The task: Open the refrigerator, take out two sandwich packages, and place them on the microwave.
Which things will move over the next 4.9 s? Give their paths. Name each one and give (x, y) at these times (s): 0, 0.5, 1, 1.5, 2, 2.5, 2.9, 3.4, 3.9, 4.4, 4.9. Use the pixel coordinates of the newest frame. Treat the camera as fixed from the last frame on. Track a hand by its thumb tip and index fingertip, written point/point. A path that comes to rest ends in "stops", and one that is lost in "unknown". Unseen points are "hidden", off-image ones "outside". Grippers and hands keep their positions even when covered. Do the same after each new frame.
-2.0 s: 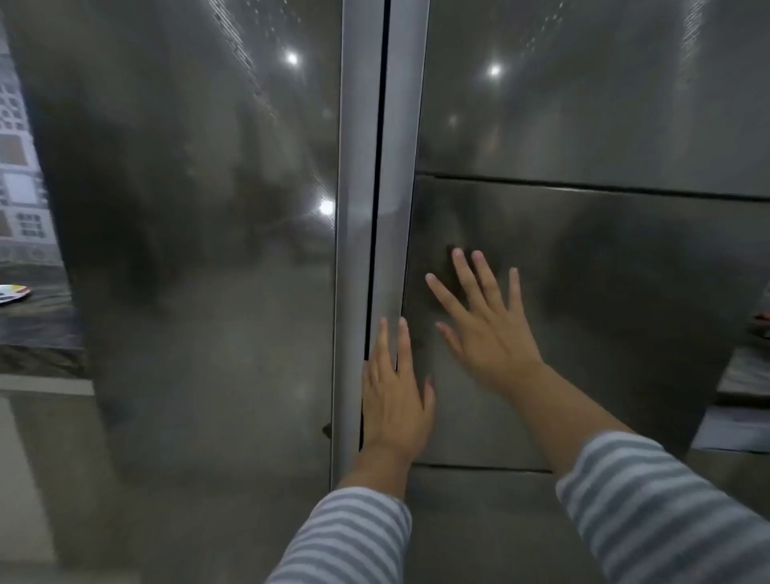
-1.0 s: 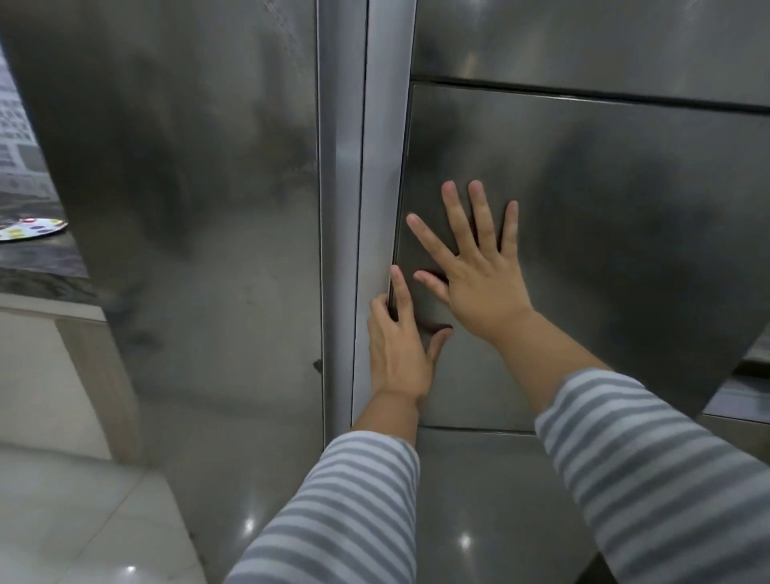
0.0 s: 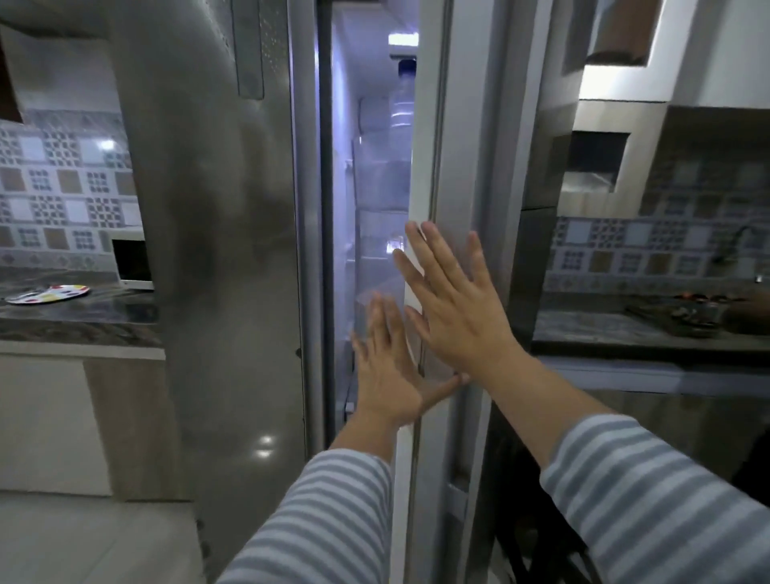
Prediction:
steel refrigerator door: (481, 301) (535, 326) (545, 364) (602, 332) stops
clear plastic sandwich package: hidden (392, 246) (392, 246) (392, 246) (392, 246) (392, 246) (396, 243) (396, 243) (386, 249) (361, 310) (259, 410)
clear plastic sandwich package: hidden (422, 247) (422, 247) (422, 247) (422, 247) (422, 247) (422, 247) (420, 245) (418, 252) (402, 316) (320, 395)
triangular sandwich: hidden (392, 246) (392, 246) (392, 246) (392, 246) (392, 246) (396, 242) (396, 242) (386, 248) (361, 309) (260, 407)
left hand: (468, 375)/(390, 295) (592, 408)/(471, 323) (439, 406)/(401, 334) (357, 377)/(349, 338) (388, 320)/(381, 307) (399, 267)/(394, 257) (402, 241)/(392, 232) (401, 249)/(390, 230) (395, 255)/(381, 233) (375, 317)/(357, 290) (278, 416)/(253, 383)
right hand: (405, 296)/(401, 240) (513, 315)/(498, 263) (454, 341)/(455, 319) (385, 365)/(387, 340) (409, 323)/(412, 317) (426, 267)/(426, 264) (419, 242)/(429, 234) (413, 249)/(426, 233) (405, 252)/(425, 236) (388, 315)/(412, 297) (304, 398)/(328, 368)

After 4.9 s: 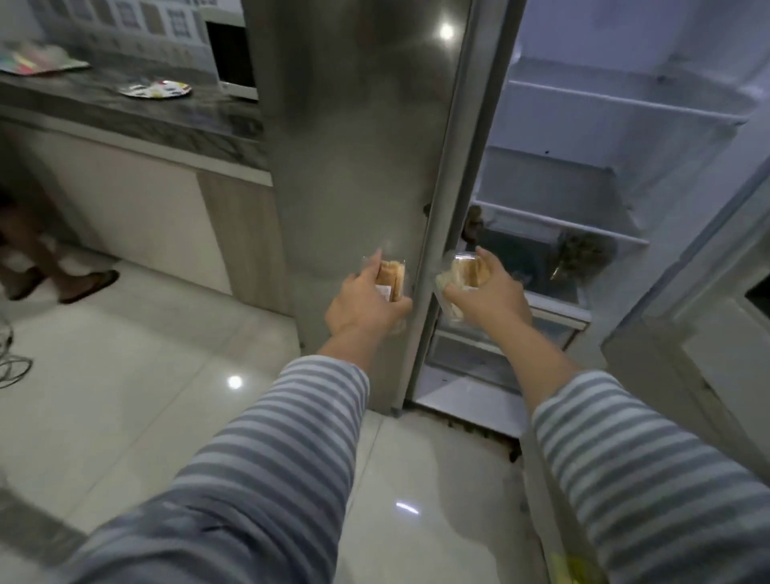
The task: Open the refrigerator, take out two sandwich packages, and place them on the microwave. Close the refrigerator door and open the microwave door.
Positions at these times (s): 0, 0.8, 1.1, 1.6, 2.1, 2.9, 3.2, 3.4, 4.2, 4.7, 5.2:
clear plastic sandwich package: (387, 283) (34, 192) (41, 142) (82, 82) (143, 32) outside outside outside outside outside hidden
clear plastic sandwich package: (464, 279) (115, 194) (105, 145) (125, 85) (169, 34) outside outside outside outside outside hidden
triangular sandwich: (389, 279) (34, 188) (42, 140) (82, 80) (143, 30) outside outside outside outside outside hidden
left hand: (407, 294)/(378, 244) (70, 205)/(22, 158) (70, 153)/(29, 115) (103, 95)/(74, 62) (157, 40)/(144, 15) outside outside outside (215, 71)/(220, 74) (190, 121)/(198, 130) (217, 197)/(231, 204)
right hand: (445, 281)/(479, 246) (109, 205)/(148, 165) (107, 156)/(136, 122) (128, 96)/(152, 71) (180, 46)/(202, 27) outside outside outside (234, 84)/(242, 85) (208, 132)/(220, 134) (219, 218)/(238, 225)

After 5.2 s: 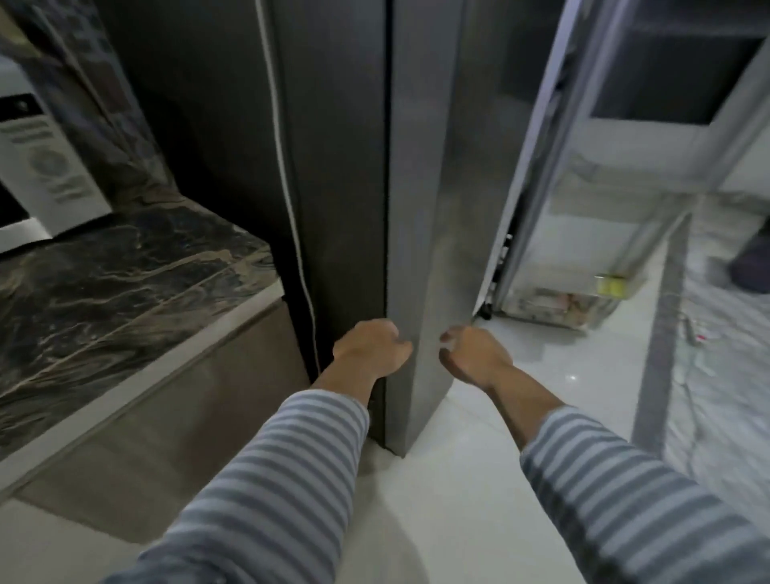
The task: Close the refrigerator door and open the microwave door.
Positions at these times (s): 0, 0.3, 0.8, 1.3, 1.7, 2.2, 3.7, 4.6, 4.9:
steel refrigerator door: (626, 144) (626, 144) (626, 144) (626, 144) (626, 144) (641, 92) (681, 89) (677, 57) (644, 48)
left hand: (409, 340)/(399, 339) (565, 308)/(552, 305) (716, 265)/(696, 269) outside outside outside outside (739, 125)/outside (685, 131)/(742, 93)
right hand: (444, 350)/(440, 340) (589, 323)/(584, 314) (739, 282)/(730, 279) outside outside outside outside (766, 87)/outside (705, 100)/(741, 41)

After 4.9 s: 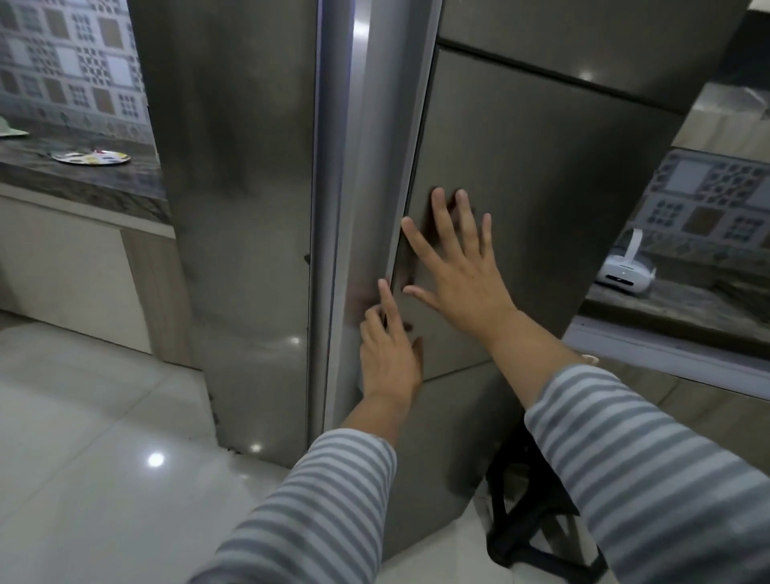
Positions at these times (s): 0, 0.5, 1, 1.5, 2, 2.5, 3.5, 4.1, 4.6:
steel refrigerator door: (511, 229) (494, 207) (476, 202) (457, 215) (368, 262) hidden hidden hidden hidden
left hand: (418, 333)/(377, 283) (376, 285)/(355, 228) (386, 264)/(358, 206) (364, 266)/(348, 212) (193, 307)/(183, 292) (35, 305)/(29, 293) (77, 173)/(82, 169) (174, 134)/(178, 124) (215, 119)/(217, 104)
right hand: (407, 289)/(407, 215) (395, 252)/(384, 191) (381, 231)/(381, 179) (370, 243)/(366, 198) (223, 300)/(217, 288) (67, 297)/(66, 286) (102, 176)/(108, 174) (182, 131)/(188, 127) (219, 119)/(228, 109)

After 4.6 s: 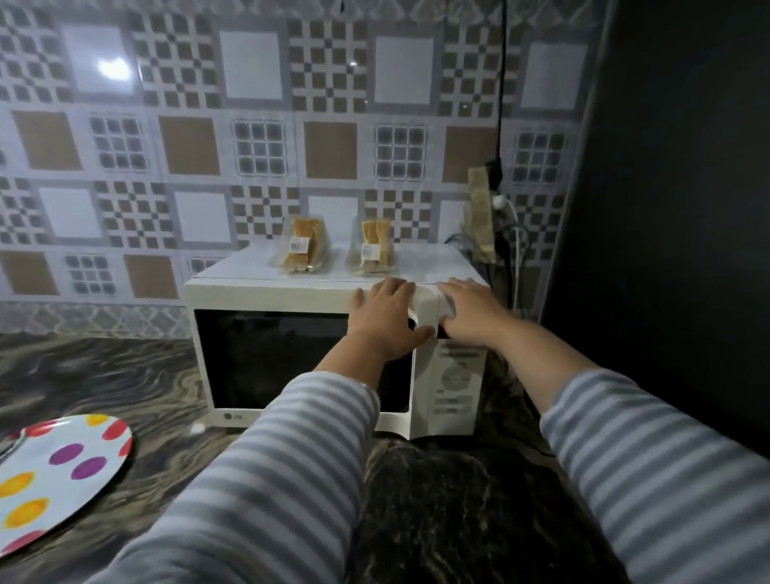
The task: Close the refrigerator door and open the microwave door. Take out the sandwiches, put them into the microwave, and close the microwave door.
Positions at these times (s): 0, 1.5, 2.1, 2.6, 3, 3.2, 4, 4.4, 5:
clear plastic sandwich package: (303, 244) (303, 244) (303, 244) (303, 244) (303, 244) (303, 244) (308, 238) (317, 241) (311, 275)
clear plastic sandwich package: (374, 246) (374, 246) (374, 246) (374, 246) (374, 246) (374, 246) (363, 242) (366, 242) (365, 277)
microwave door: (307, 358) (312, 369) (308, 399) (221, 457) (169, 453) (183, 445) (96, 420) stops
triangular sandwich: (304, 244) (304, 244) (304, 244) (304, 244) (304, 244) (304, 244) (305, 231) (314, 235) (299, 273)
left hand: (432, 323)/(412, 275) (372, 296)/(354, 278) (330, 332)/(298, 300) (90, 398)/(132, 352) outside/(59, 362) (18, 366)/(76, 340) (304, 235)/(293, 212) (325, 245)/(305, 209) (316, 288)/(289, 235)
right hand: (436, 317)/(436, 280) (419, 284)/(412, 274) (374, 334)/(361, 324) (25, 454)/(132, 407) outside outside/(76, 409) (348, 233)/(353, 215) (349, 237)/(364, 211) (346, 280)/(365, 237)

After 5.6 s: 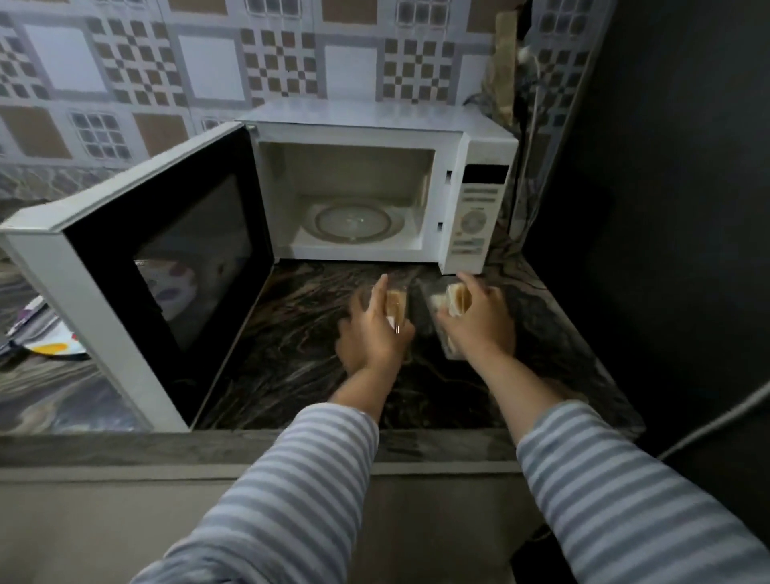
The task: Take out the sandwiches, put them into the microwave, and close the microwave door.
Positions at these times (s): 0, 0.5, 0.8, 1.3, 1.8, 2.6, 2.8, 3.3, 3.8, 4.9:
clear plastic sandwich package: (393, 313) (390, 325) (387, 322) (382, 332) (385, 333) (385, 335) (389, 334) (389, 325) (389, 292) (391, 318)
triangular sandwich: (395, 311) (400, 321) (399, 315) (398, 338) (398, 338) (398, 338) (398, 338) (398, 338) (393, 320) (443, 356)
left hand: (408, 322)/(382, 274) (409, 333)/(379, 293) (403, 314)/(371, 286) (380, 369)/(357, 318) (384, 368)/(357, 325) (378, 368)/(360, 327) (378, 372)/(361, 325) (387, 336)/(359, 305) (382, 266)/(383, 255) (381, 306)/(386, 285)
right hand: (440, 305)/(458, 269) (446, 321)/(457, 284) (435, 317)/(443, 283) (397, 366)/(393, 361) (400, 362)/(397, 367) (402, 362)/(400, 367) (406, 358)/(401, 364) (435, 341)/(421, 322) (372, 317)/(406, 299) (440, 348)/(470, 329)

